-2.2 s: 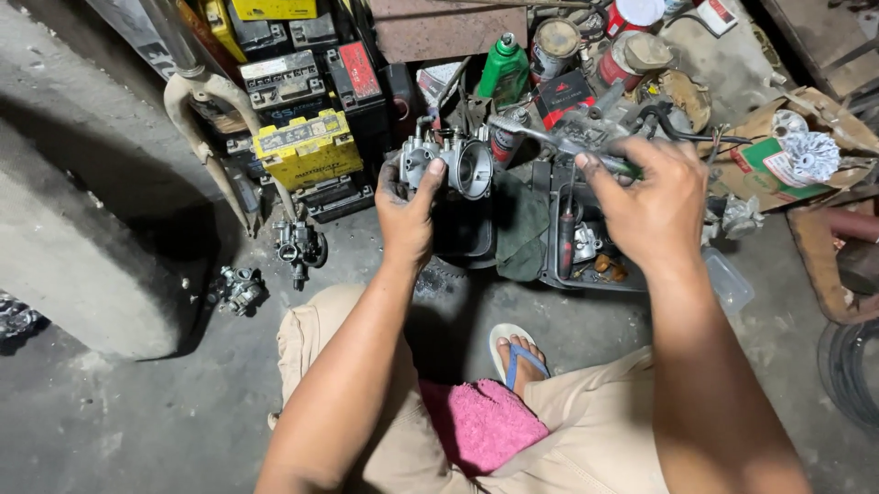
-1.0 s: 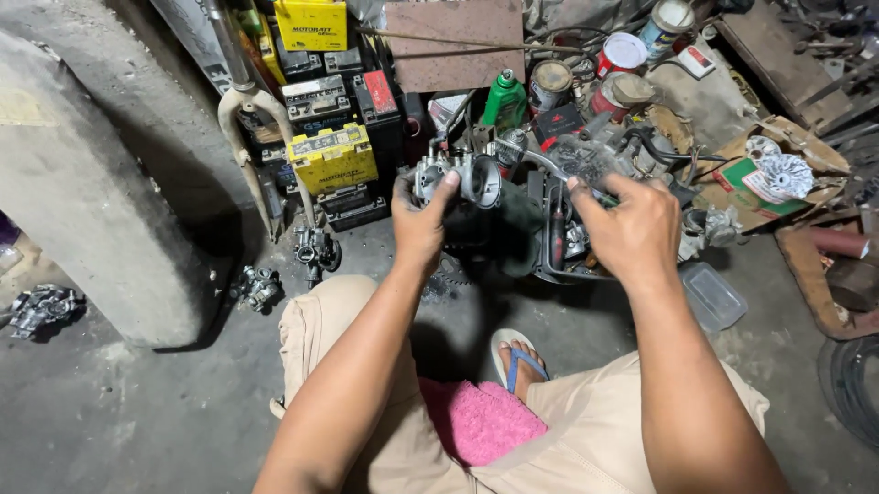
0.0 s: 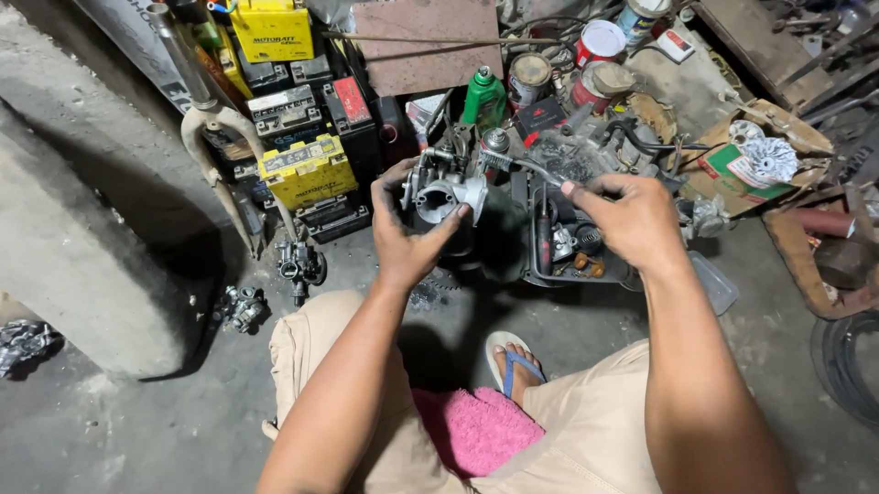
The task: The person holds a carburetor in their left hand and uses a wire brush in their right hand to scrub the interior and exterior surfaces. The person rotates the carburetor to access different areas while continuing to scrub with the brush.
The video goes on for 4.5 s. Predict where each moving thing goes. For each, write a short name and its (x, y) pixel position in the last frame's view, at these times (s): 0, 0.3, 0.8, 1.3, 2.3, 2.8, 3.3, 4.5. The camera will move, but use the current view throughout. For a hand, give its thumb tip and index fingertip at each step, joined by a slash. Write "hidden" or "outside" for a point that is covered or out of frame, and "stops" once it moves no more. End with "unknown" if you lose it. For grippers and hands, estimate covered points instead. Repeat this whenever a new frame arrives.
silver metal carburetor: (444, 192) (430, 184) (443, 181) (456, 197) (441, 197) (437, 191) (449, 193) (457, 223)
green-handled wire brush: (549, 176) (537, 171) (542, 157) (548, 173) (548, 179) (530, 169) (525, 161) (562, 191)
left hand: (463, 208)/(407, 180) (448, 195)/(400, 176) (461, 196)/(411, 170) (475, 213)/(433, 178) (462, 212)/(406, 185) (453, 201)/(405, 178) (443, 191)/(420, 174) (449, 200)/(449, 185)
right hand: (576, 186)/(581, 196) (556, 180)/(564, 176) (558, 166)/(567, 169) (571, 185)/(580, 177) (571, 193)/(583, 194) (548, 182)/(562, 179) (543, 176)/(548, 173) (579, 187)/(594, 193)

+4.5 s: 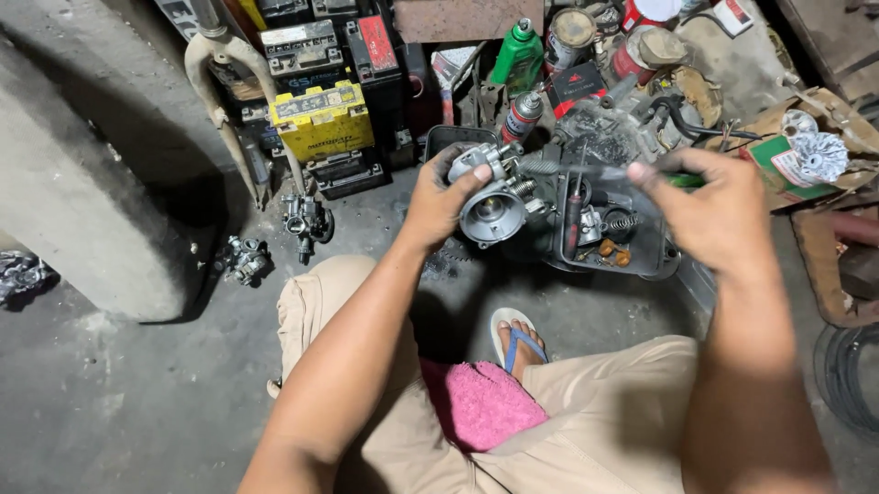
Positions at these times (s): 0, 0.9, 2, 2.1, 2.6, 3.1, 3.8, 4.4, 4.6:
silver metal carburetor: (490, 196) (494, 183) (483, 155) (485, 156) (492, 165) (502, 187) (470, 165) (458, 148) (459, 145)
green-handled wire brush: (611, 172) (569, 190) (563, 166) (564, 167) (601, 165) (591, 178) (554, 146) (542, 174) (567, 151)
left hand: (486, 170)/(485, 152) (508, 181)/(469, 155) (505, 164)/(456, 128) (504, 166)/(457, 131) (505, 182)/(454, 140) (486, 168)/(473, 154) (441, 134)/(459, 157) (439, 125)/(423, 143) (440, 116)/(430, 135)
right hand: (633, 169)/(647, 177) (602, 207)/(603, 207) (597, 185)/(600, 184) (599, 187)/(599, 186) (630, 191)/(631, 201) (570, 211)/(590, 184) (576, 163)/(582, 173) (565, 185)/(569, 206) (599, 169)/(600, 202)

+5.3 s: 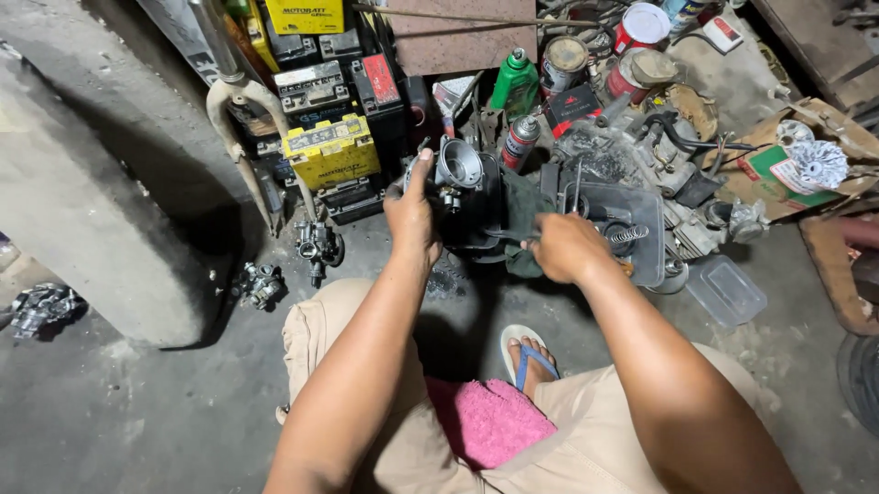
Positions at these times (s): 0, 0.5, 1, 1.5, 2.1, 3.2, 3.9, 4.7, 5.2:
silver metal carburetor: (449, 170) (455, 186) (472, 200) (477, 194) (493, 187) (462, 172) (468, 176) (485, 178) (462, 165)
green-handled wire brush: (511, 236) (533, 169) (484, 179) (518, 173) (556, 137) (537, 191) (544, 175) (562, 181) (541, 173)
left hand: (428, 147)/(422, 169) (434, 155)/(437, 182) (461, 182)/(458, 203) (497, 198)/(442, 189) (509, 204)/(474, 184) (496, 191)/(440, 164) (495, 207)/(431, 155) (505, 214)/(456, 150) (490, 183)/(442, 159)
right hand: (531, 245)/(537, 231) (548, 210)/(554, 190) (510, 213)/(503, 197) (513, 191)/(509, 178) (526, 174)/(526, 171) (565, 213)/(559, 211) (574, 200)/(565, 204) (591, 206)/(582, 201) (567, 200)/(556, 196)

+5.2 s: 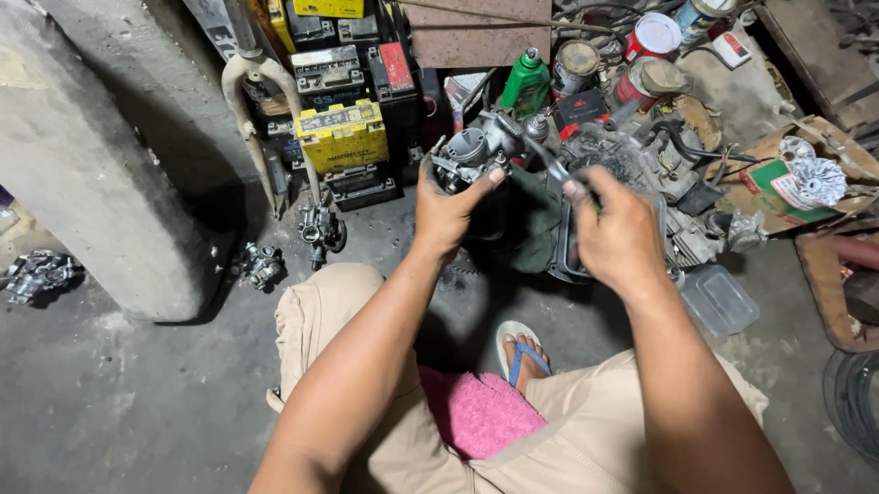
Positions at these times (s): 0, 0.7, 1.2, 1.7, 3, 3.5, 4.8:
green-handled wire brush: (552, 165) (549, 168) (546, 175) (549, 167) (541, 175) (544, 174) (571, 183)
left hand: (500, 173)/(453, 147) (468, 145)/(467, 158) (451, 141)/(460, 160) (461, 148)/(465, 163) (492, 157)/(481, 160) (491, 157)/(481, 157) (505, 184)/(448, 147)
right hand: (576, 192)/(565, 188) (569, 190)/(569, 181) (571, 198)/(566, 181) (568, 186)/(564, 181) (560, 191)/(557, 187) (562, 188)/(561, 185) (596, 210)/(599, 204)

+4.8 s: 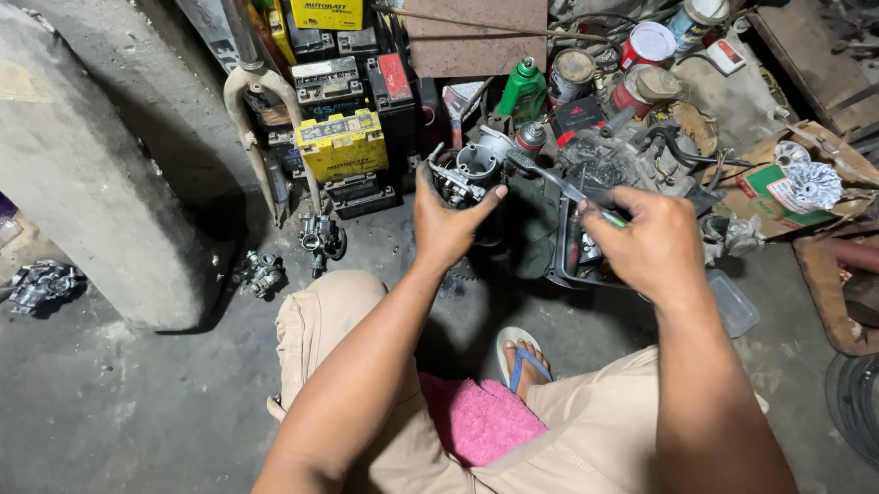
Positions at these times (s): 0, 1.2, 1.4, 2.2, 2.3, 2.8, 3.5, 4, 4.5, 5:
silver metal carburetor: (468, 170) (517, 197) (508, 190) (464, 163) (461, 161) (461, 161) (481, 151) (487, 124) (500, 143) (491, 141)
green-handled wire brush: (567, 189) (576, 187) (582, 187) (570, 197) (572, 188) (544, 179) (558, 173) (569, 167) (583, 181) (571, 175)
left hand: (502, 190)/(446, 155) (514, 236)/(506, 165) (505, 226)/(492, 159) (496, 189)/(439, 145) (489, 181)/(437, 148) (485, 176)/(447, 158) (493, 130)/(474, 147) (476, 98)/(466, 141) (497, 108)/(470, 152) (480, 113)/(452, 152)
right hand: (592, 215)/(595, 209) (592, 208)/(600, 204) (607, 212)/(610, 207) (588, 217)/(594, 213) (589, 209)/(595, 205) (566, 200)/(560, 194) (580, 201)/(572, 192) (590, 199)/(580, 187) (605, 207)/(596, 198) (591, 203)/(579, 195)

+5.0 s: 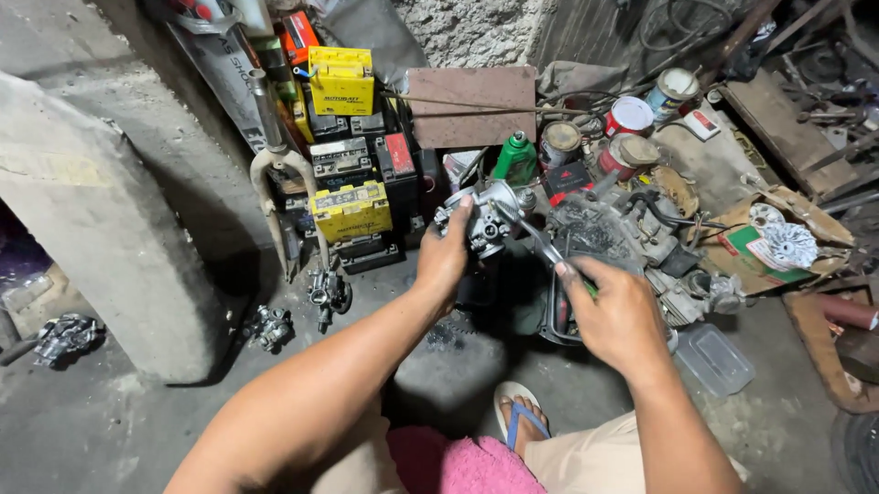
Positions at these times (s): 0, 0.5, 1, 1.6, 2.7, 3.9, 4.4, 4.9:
silver metal carburetor: (481, 220) (488, 232) (496, 253) (500, 266) (495, 264) (475, 225) (496, 238) (486, 227)
green-handled wire brush: (549, 251) (562, 257) (567, 260) (582, 261) (582, 257) (555, 251) (570, 238) (575, 243)
left hand: (469, 200)/(448, 226) (479, 203)/(451, 224) (492, 215)/(457, 216) (505, 230)/(478, 223) (502, 225)/(496, 241) (481, 205)/(452, 202) (479, 200)/(486, 217) (460, 191)/(468, 209)
right hand: (568, 276)/(559, 268) (582, 276)/(578, 267) (585, 276)/(589, 262) (606, 275)/(606, 259) (604, 272)/(608, 254) (569, 272)/(577, 261) (585, 255)/(588, 243) (590, 260)/(598, 249)

